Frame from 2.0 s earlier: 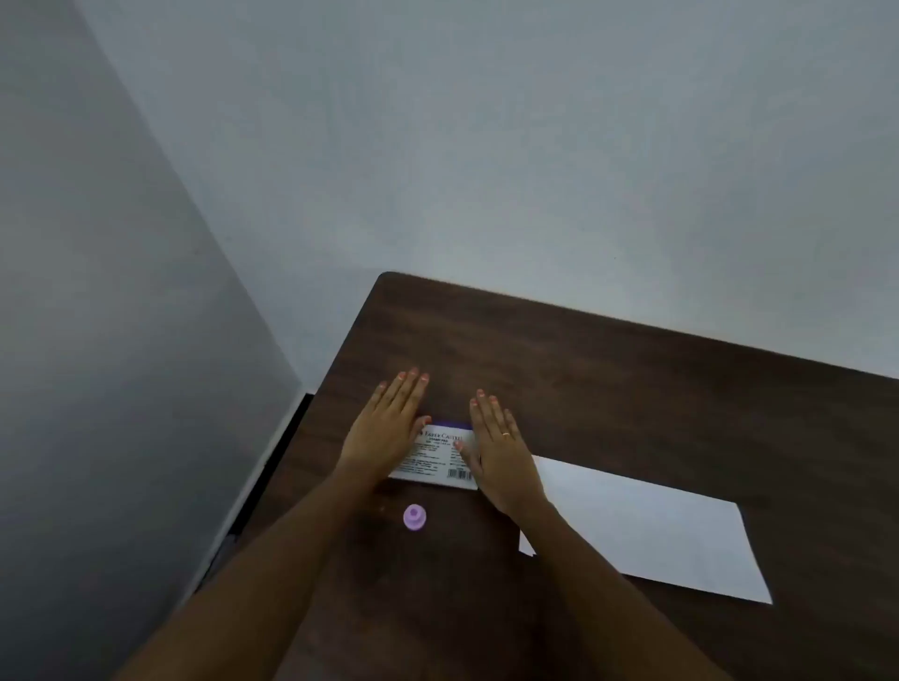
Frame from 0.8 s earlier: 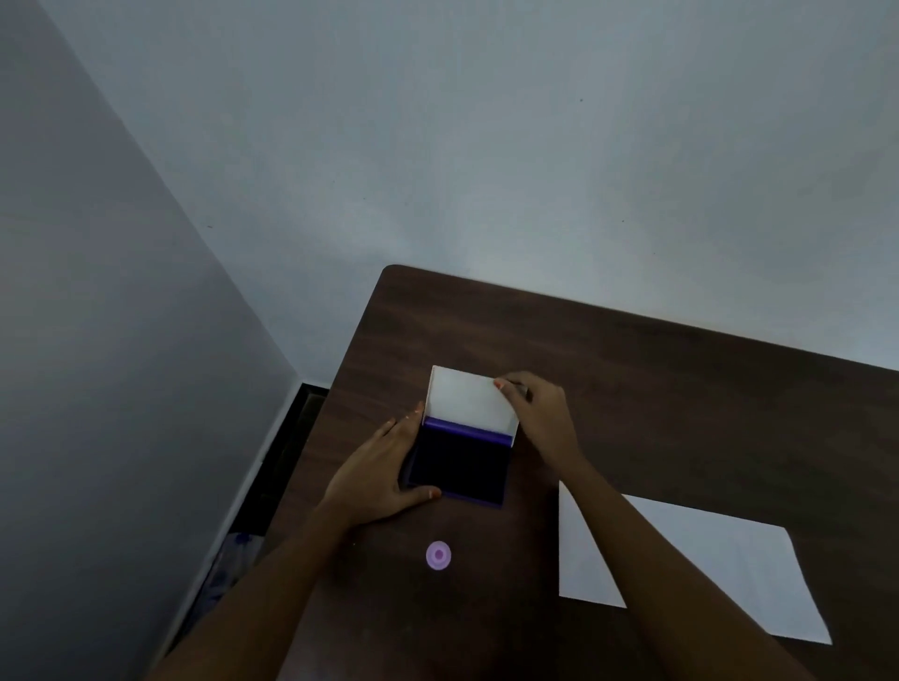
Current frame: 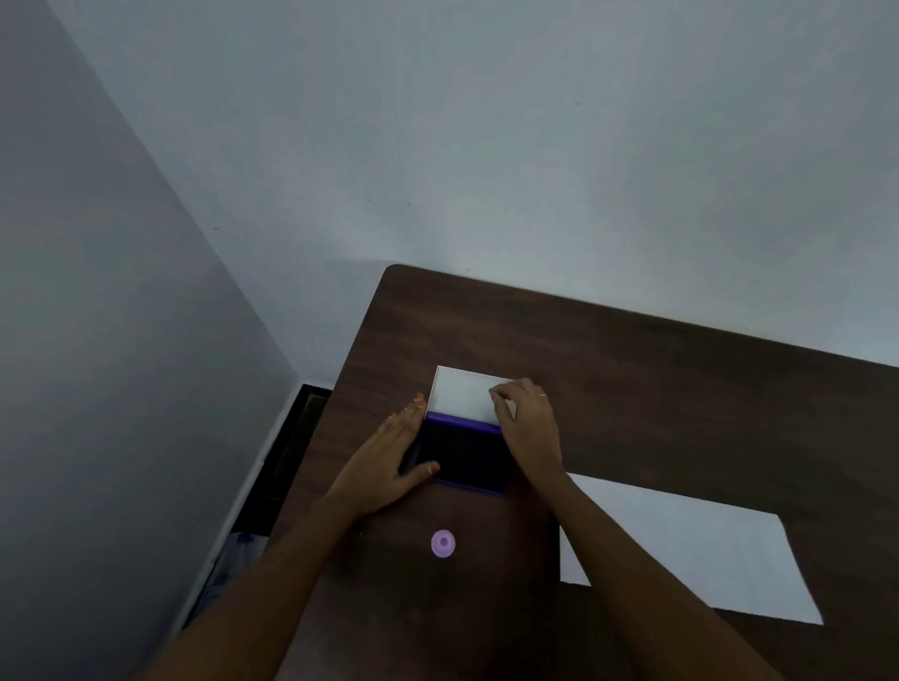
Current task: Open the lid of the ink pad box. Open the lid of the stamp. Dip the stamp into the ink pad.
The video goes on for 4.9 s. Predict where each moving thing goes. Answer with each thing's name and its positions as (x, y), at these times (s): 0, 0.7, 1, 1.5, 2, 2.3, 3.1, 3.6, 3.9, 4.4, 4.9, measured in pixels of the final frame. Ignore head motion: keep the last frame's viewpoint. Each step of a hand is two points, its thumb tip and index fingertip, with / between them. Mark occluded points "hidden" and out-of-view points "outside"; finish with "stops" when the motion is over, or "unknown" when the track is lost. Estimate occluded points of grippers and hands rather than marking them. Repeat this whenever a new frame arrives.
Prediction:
small pink stamp: (442, 542) (446, 540) (466, 507) (489, 516) (531, 497) (529, 484) (474, 449) (472, 450) (473, 451) (528, 431) (704, 491)
stamp cap with yellow smiley: hidden hidden (456, 507) (475, 513) (442, 530) (449, 542) (452, 526) stops
left hand: (439, 462)/(424, 395) (416, 505)/(419, 475) (455, 545)/(452, 500) (484, 532)/(482, 496) (451, 539)/(449, 509) (461, 560)/(463, 516) (449, 483)/(420, 420) (458, 493)/(424, 425) (460, 497)/(424, 426) (446, 469)/(414, 415) (606, 503)/(613, 468)
right hand: (499, 397)/(497, 393) (434, 544)/(435, 534) (470, 508)/(466, 499) (488, 515)/(477, 506) (530, 511)/(511, 484) (536, 488)/(530, 472) (471, 448)/(471, 436) (470, 451)/(470, 434) (468, 452)/(469, 434) (528, 435)/(518, 430) (710, 492)/(707, 483)

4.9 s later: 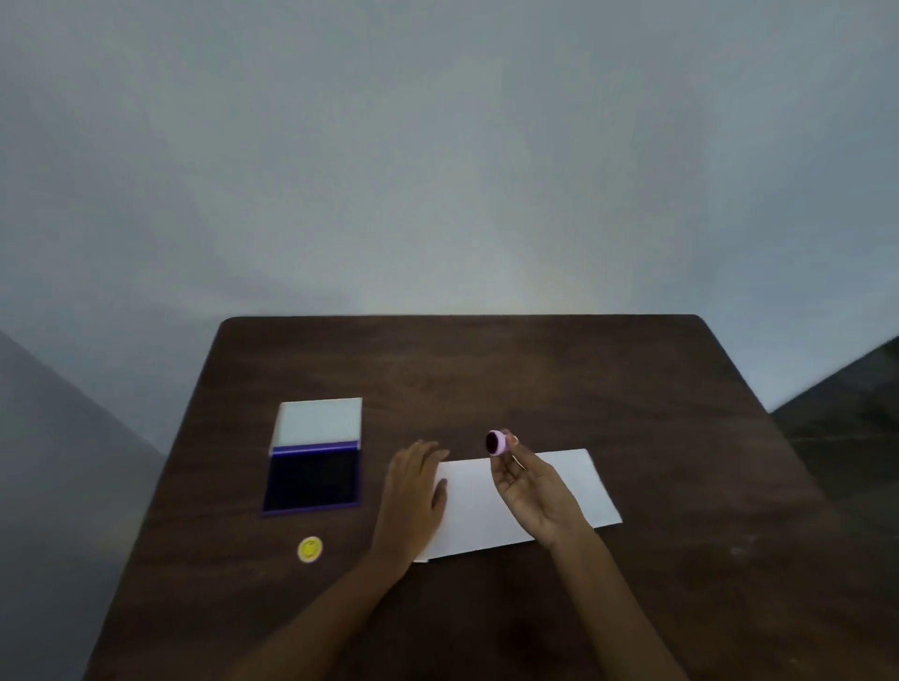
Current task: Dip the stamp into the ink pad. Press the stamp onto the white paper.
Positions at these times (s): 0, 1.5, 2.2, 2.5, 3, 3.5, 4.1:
small pink stamp: (497, 442) (582, 459) (582, 463) (581, 463) (640, 442) (642, 442) (638, 433)
left hand: (444, 481)/(445, 449) (612, 514)/(567, 463) (612, 519)/(569, 466) (611, 521)/(571, 464) (609, 511)/(559, 454) (607, 512)/(558, 455) (567, 472)/(543, 429)
right hand: (501, 442)/(495, 435) (582, 458)/(581, 448) (583, 468)/(581, 452) (579, 470)/(578, 457) (648, 446)/(646, 438) (645, 449)/(646, 442) (646, 436)/(643, 429)

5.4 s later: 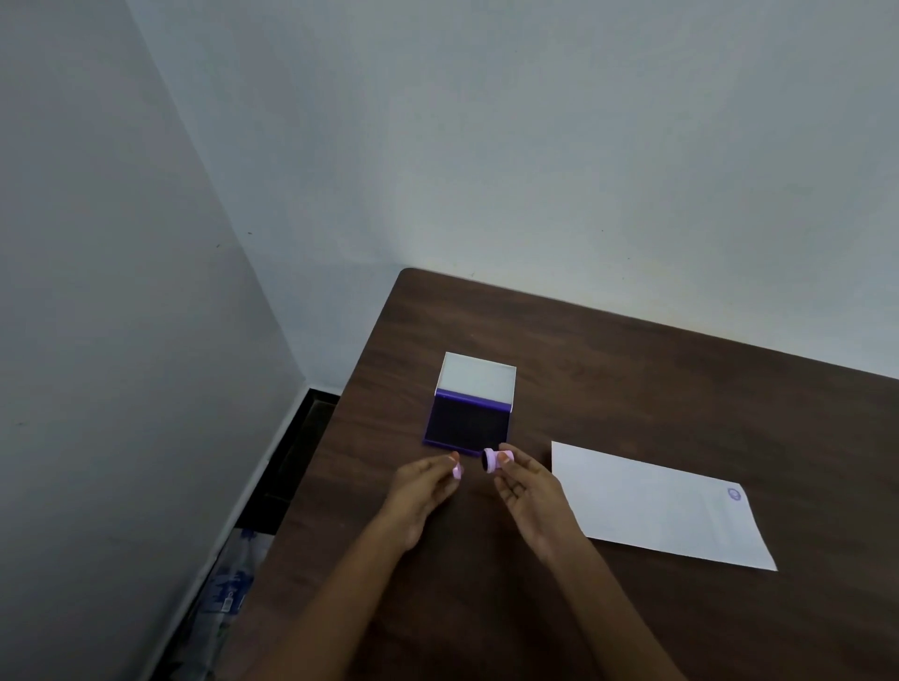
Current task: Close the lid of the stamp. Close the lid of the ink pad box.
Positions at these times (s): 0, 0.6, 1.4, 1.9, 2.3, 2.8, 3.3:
purple ink pad box with white lid: (472, 403) (472, 403) (472, 403) (472, 403) (475, 404) (472, 415) (469, 425)
small pink stamp: (496, 459) (493, 456) (464, 482) (459, 493) stops
stamp cap with yellow smiley: (457, 470) (478, 463) hidden hidden hidden hidden hidden
left hand: (458, 466)/(461, 463) (486, 463)/(488, 453) (405, 437)/(410, 427) (423, 385)/(417, 376) (442, 367)/(432, 366) (438, 380)/(438, 374) (435, 433)/(433, 416)
right hand: (498, 456)/(493, 448) (475, 454)/(489, 445) (457, 481)/(457, 475) (515, 403)/(514, 398) (511, 372)/(514, 376) (513, 402)/(513, 394) (501, 459)/(505, 431)

